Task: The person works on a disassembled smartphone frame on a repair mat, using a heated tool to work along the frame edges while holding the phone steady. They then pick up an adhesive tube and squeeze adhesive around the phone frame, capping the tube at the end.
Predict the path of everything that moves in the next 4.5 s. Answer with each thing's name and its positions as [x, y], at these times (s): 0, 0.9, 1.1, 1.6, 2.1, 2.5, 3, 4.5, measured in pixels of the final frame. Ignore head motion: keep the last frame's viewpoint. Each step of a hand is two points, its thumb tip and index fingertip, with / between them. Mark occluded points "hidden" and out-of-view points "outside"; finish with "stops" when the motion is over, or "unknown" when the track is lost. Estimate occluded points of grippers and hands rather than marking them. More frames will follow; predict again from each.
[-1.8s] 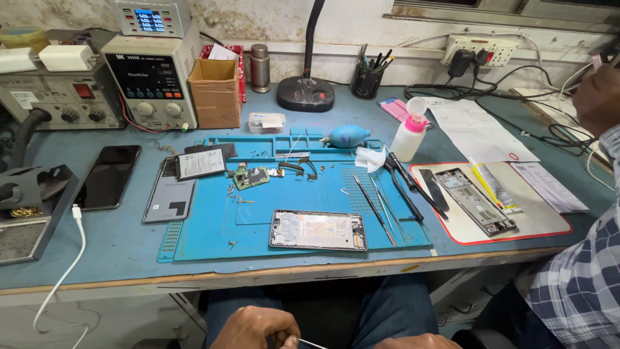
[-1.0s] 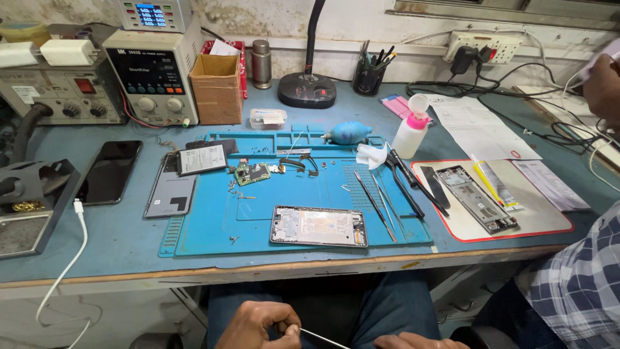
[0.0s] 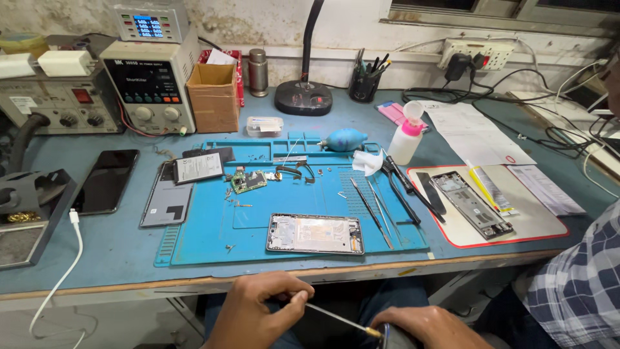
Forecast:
dark handheld glue-removal tool with thin metal rod: [391, 338] [392, 323] [405, 305] [404, 296] [409, 273] [426, 267] [424, 262] [422, 233]
left hand: [305, 299]/[308, 291] [286, 310]/[280, 306] [266, 294]/[263, 288] [212, 280]/[217, 287] [130, 304]/[124, 301] [114, 321]/[117, 306] [281, 264]/[278, 204] [288, 263]/[284, 211]
right hand: [396, 346]/[377, 322] [390, 345]/[374, 312] [401, 328]/[383, 293] [397, 318]/[385, 283] [396, 291]/[397, 259] [409, 281]/[417, 257] [408, 275]/[419, 262] [415, 251]/[414, 225]

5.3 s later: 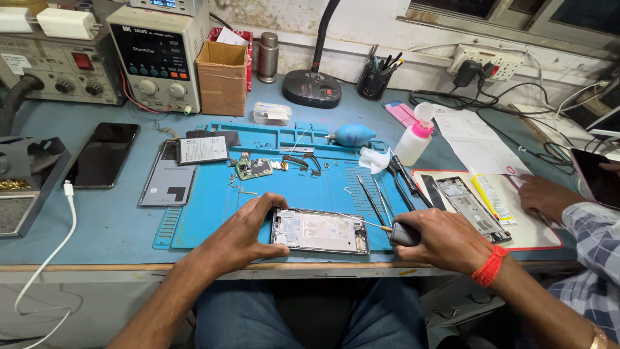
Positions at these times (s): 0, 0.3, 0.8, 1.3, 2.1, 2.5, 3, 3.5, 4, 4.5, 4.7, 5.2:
dark handheld glue-removal tool with thin metal rod: [403, 234] [402, 234] [400, 228] [391, 226] [372, 221] [360, 217] [347, 215] [345, 220] [346, 229] [348, 241] [348, 246] [374, 250]
left hand: [287, 253]/[282, 207] [287, 255]/[284, 207] [288, 254]/[282, 208] [288, 254]/[283, 208] [288, 254]/[281, 207] [288, 255]/[283, 192] [289, 257]/[274, 166] [292, 256]/[273, 167] [292, 256]/[274, 168] [290, 258]/[279, 174] [290, 258]/[281, 176] [295, 257]/[290, 201]
right hand: [398, 249]/[397, 228] [396, 249]/[397, 228] [397, 246]/[392, 217] [389, 242]/[380, 209] [371, 241]/[363, 212] [360, 239]/[353, 210] [348, 236]/[343, 209] [346, 241]/[341, 211] [350, 249]/[342, 220] [346, 264]/[339, 229] [348, 268]/[342, 236] [374, 271]/[359, 235]

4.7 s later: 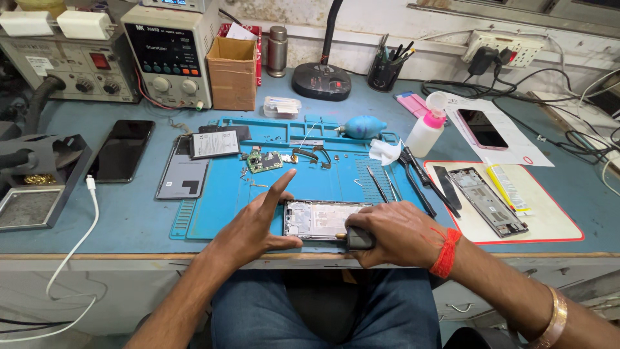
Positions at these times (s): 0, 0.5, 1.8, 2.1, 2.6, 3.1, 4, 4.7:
dark handheld glue-removal tool with thin metal rod: [358, 238] [385, 242] [428, 309] [426, 296] [409, 309] [408, 306] [455, 261] [445, 255]
left hand: [301, 249]/[291, 169] [305, 249]/[300, 193] [247, 217]/[242, 209] [282, 246]/[282, 189] [291, 245]/[286, 199] [290, 243]/[284, 194] [293, 244]/[291, 191] [294, 243]/[291, 190]
right hand: [358, 260]/[353, 229] [385, 263]/[369, 227] [416, 287]/[398, 282] [407, 291]/[401, 265] [393, 309]/[395, 273] [394, 314]/[394, 274] [447, 279]/[438, 243] [441, 273]/[428, 237]

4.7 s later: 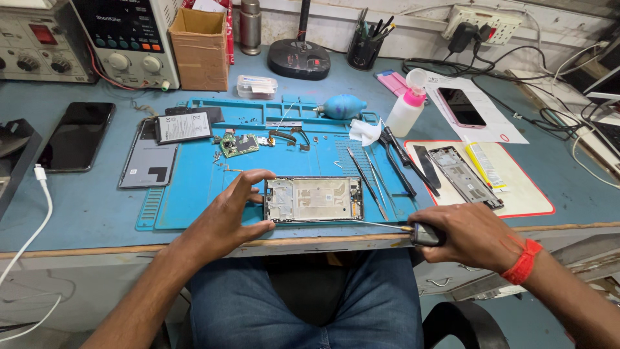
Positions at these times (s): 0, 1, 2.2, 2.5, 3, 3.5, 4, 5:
dark handheld glue-removal tool with thin metal rod: [425, 234] [410, 230] [375, 228] [364, 228] [351, 230] [427, 206] [419, 207] [411, 202]
left hand: [275, 229]/[269, 175] [274, 230]/[269, 175] [276, 230]/[272, 175] [276, 231]/[272, 176] [276, 233]/[273, 176] [274, 233]/[261, 180] [273, 235]/[264, 184] [276, 237]/[269, 191]
right hand: [422, 252]/[409, 217] [408, 248]/[395, 216] [378, 246]/[358, 211] [367, 247]/[350, 213] [353, 251]/[340, 215] [419, 223]/[414, 193] [414, 226]/[405, 194] [408, 223]/[398, 190]

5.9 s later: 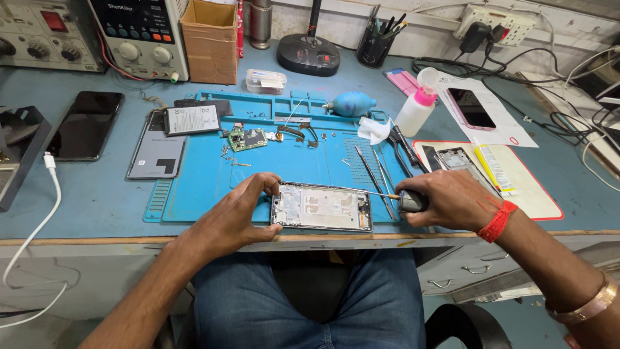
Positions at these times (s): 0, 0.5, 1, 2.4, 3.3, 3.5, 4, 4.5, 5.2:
dark handheld glue-removal tool with thin metal rod: [412, 201] [405, 199] [395, 196] [369, 193] [423, 202] [423, 203] [409, 201] [393, 199] [366, 196]
right hand: [408, 220]/[398, 189] [404, 217]/[391, 186] [395, 214]/[380, 185] [368, 214]/[359, 187] [417, 220]/[407, 190] [418, 220]/[409, 189] [404, 218]/[395, 187] [388, 217]/[379, 186] [365, 215]/[356, 188]

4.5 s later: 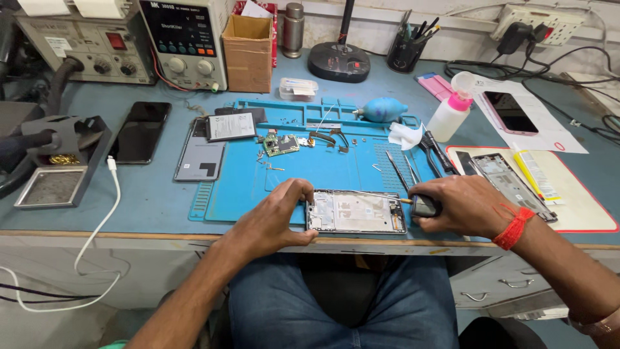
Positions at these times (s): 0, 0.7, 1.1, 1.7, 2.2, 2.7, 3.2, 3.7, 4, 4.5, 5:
dark handheld glue-removal tool with thin metal rod: [424, 206] [396, 201] [395, 201] [445, 206] [438, 206] [423, 203] [404, 201] [387, 199] [380, 200] [381, 214] [391, 223]
right hand: [419, 224]/[410, 191] [395, 221]/[386, 194] [395, 220]/[386, 194] [441, 226]/[432, 194] [435, 226]/[425, 192] [424, 221]/[409, 189] [404, 220]/[392, 191] [386, 219]/[377, 190] [380, 220]/[369, 190] [383, 233]/[369, 203] [387, 245]/[376, 210]

